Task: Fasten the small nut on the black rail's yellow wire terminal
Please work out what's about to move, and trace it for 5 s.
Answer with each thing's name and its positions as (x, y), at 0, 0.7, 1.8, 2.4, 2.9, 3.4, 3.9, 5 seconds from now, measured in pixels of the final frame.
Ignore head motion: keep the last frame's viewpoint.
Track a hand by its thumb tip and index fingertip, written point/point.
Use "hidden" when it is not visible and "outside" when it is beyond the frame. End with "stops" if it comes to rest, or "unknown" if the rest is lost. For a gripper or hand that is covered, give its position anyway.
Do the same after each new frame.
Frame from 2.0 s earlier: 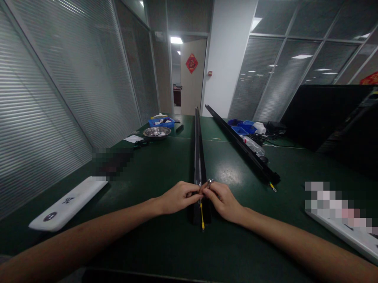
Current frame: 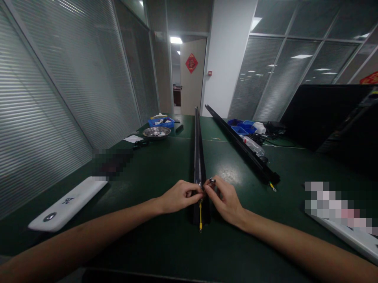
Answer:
right hand: (154, 188)/(153, 192) (157, 184)/(154, 191) (162, 183)/(155, 182) stops

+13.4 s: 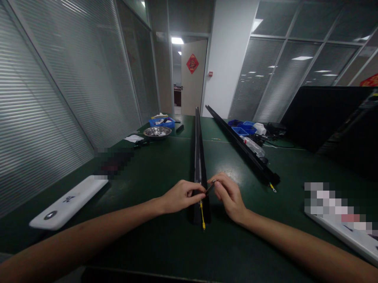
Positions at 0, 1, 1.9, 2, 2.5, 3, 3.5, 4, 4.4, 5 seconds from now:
right hand: (164, 183)/(155, 185) (163, 183)/(154, 185) (169, 172)/(166, 168) (166, 171)/(163, 168) (163, 175)/(157, 177) (157, 182)/(151, 183) (155, 185)/(150, 191) stops

